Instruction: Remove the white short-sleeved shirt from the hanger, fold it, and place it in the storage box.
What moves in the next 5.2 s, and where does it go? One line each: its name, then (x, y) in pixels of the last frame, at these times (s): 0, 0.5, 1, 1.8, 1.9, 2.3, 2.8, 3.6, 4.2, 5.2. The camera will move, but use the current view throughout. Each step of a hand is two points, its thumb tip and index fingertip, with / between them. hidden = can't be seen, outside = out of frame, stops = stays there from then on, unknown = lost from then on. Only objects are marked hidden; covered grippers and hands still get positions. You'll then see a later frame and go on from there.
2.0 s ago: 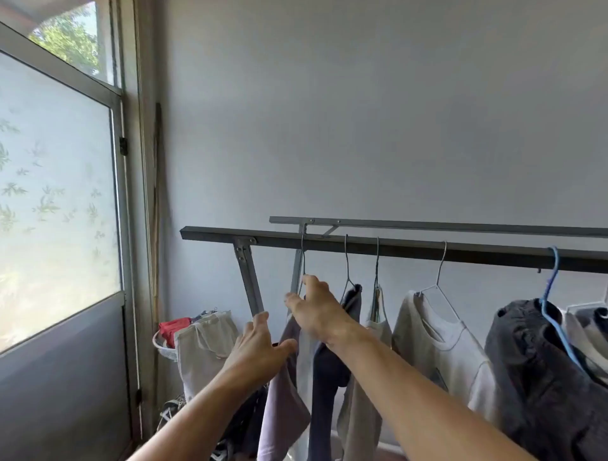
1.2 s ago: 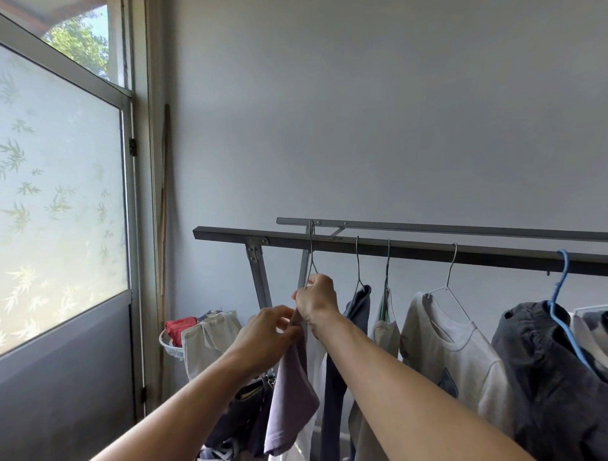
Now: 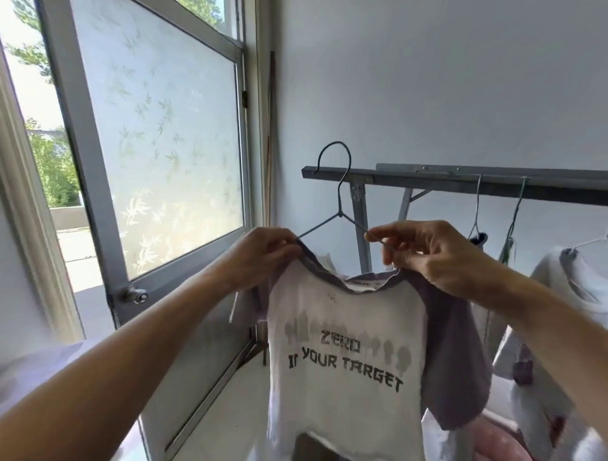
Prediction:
white T-shirt with purple sleeves: (350, 356) (333, 373) (314, 357) (296, 338) (289, 332) (269, 362) (271, 356) (279, 335) (279, 375) (245, 382)
gray wire hanger: (340, 223) (322, 234) (310, 230) (251, 217) (248, 211) (282, 247) (351, 246) (404, 218) (395, 240) (395, 240)
left hand: (298, 247)/(307, 252) (269, 238)/(273, 247) (292, 226)/(288, 246) (221, 215)/(219, 232) (218, 211)/(214, 232) (255, 236)/(250, 252) (231, 237)/(241, 248) (283, 219)/(283, 234) (299, 237)/(299, 248) (252, 240)/(254, 254)
right hand: (387, 255)/(365, 239) (375, 257)/(342, 245) (357, 257)/(335, 234) (396, 252)/(409, 267) (386, 268)/(401, 280) (361, 245)/(360, 261) (423, 236)/(423, 253) (411, 253)/(414, 245) (304, 268)/(297, 267) (324, 311)/(324, 320)

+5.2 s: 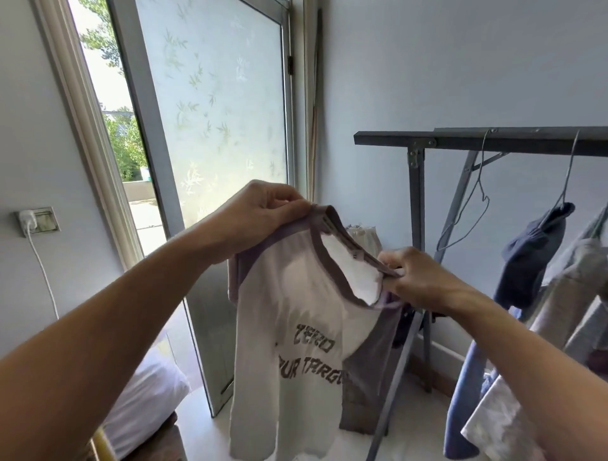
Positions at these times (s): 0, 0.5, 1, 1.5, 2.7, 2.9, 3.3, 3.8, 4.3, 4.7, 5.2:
white T-shirt with purple sleeves: (304, 337) (329, 341) (333, 357) (358, 352) (370, 347) (378, 361) (374, 364) (379, 334) (359, 341) (365, 357) (375, 361)
left hand: (314, 202)/(314, 217) (281, 229)/(283, 245) (294, 247)/(300, 253) (331, 249)/(322, 262) (345, 237)/(350, 249) (377, 248)/(375, 271) (372, 259)/(371, 277) (309, 228)/(306, 240) (310, 236)/(301, 242) (310, 245)/(314, 249) (353, 250)/(346, 266)
right hand: (380, 278)/(380, 287) (393, 245)/(401, 266) (419, 258)/(418, 271) (397, 255)/(415, 274) (372, 257)/(372, 264) (364, 267)/(367, 265) (358, 282)/(359, 274) (444, 224)/(443, 241) (455, 234)/(445, 248) (450, 251)/(447, 261) (406, 250)/(416, 278)

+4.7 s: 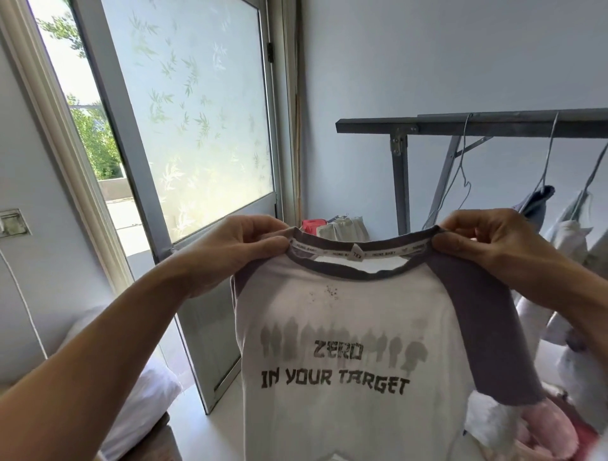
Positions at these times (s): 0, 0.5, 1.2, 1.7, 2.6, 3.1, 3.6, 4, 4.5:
white T-shirt with purple sleeves: (350, 352) (361, 354) (364, 368) (358, 336) (336, 305) (340, 299) (325, 290) (341, 302) (348, 283)
left hand: (289, 238)/(295, 243) (335, 242)/(329, 259) (344, 222)/(366, 255) (376, 219)/(340, 236) (373, 193)/(345, 205) (372, 191)/(341, 192) (349, 180)/(329, 188) (305, 168)/(288, 197) (308, 141)/(322, 190)
right hand: (432, 238)/(430, 250) (389, 239)/(399, 267) (361, 251)/(366, 263) (380, 244)/(377, 239) (399, 272)/(414, 272) (410, 293)/(422, 288) (384, 292)/(380, 293) (447, 221)/(443, 230) (468, 195)/(455, 207)

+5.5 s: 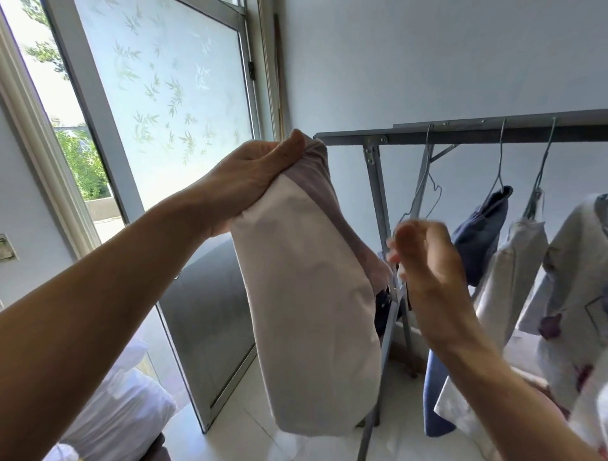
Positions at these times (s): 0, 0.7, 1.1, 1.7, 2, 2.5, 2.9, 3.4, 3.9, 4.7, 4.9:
white T-shirt with purple sleeves: (312, 290) (353, 319) (375, 340) (319, 334) (299, 284) (321, 321) (341, 332) (360, 347) (340, 322) (327, 314) (335, 333)
left hand: (304, 128)/(309, 180) (262, 202)/(285, 224) (270, 276)/(270, 267) (269, 213)/(280, 201) (285, 188)/(285, 177) (241, 183)/(305, 212) (261, 264)/(323, 287) (277, 242)/(322, 259) (311, 266)/(285, 222) (300, 249)/(304, 251) (283, 241)/(304, 259)
right hand: (409, 252)/(376, 235) (374, 266)/(369, 264) (376, 269)/(381, 253) (353, 299)/(349, 295) (346, 297)/(356, 292) (340, 247)/(330, 258) (339, 257)/(321, 253) (352, 258)/(346, 268) (362, 243)/(361, 216) (355, 233)/(343, 237) (358, 230)/(343, 241)

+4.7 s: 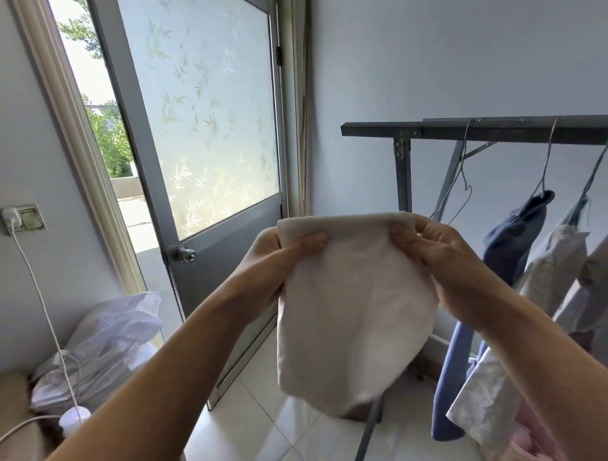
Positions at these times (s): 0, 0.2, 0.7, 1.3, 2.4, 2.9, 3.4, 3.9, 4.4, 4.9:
white T-shirt with purple sleeves: (351, 309) (358, 329) (366, 315) (373, 319) (345, 312) (303, 323) (335, 337) (348, 400) outside outside
left hand: (328, 240)/(331, 243) (310, 230)/(331, 250) (335, 265)/(343, 275) (351, 303)/(347, 248) (284, 268)/(305, 277) (280, 250)/(313, 277) (333, 328)/(322, 327) (333, 394)/(324, 378) outside outside
right hand: (387, 227)/(373, 231) (389, 225)/(371, 235) (421, 251)/(371, 260) (410, 253)/(392, 255) (391, 264)/(394, 269) (316, 318)/(318, 310) (354, 323)/(352, 329) (365, 397)/(358, 402) outside outside

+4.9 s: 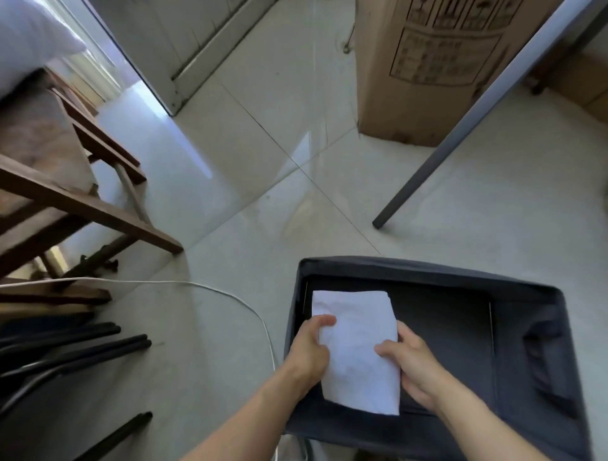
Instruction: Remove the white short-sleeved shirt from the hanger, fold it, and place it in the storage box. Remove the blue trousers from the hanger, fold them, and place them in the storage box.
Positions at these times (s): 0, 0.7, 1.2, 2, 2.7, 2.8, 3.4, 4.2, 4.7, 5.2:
white T-shirt with purple sleeves: (357, 350) (351, 329) (351, 329) hidden hidden hidden hidden hidden hidden hidden
left hand: (315, 351)/(335, 317) (340, 317)/(346, 299) outside unknown
right hand: (375, 350)/(372, 324) (374, 321)/(376, 299) outside unknown

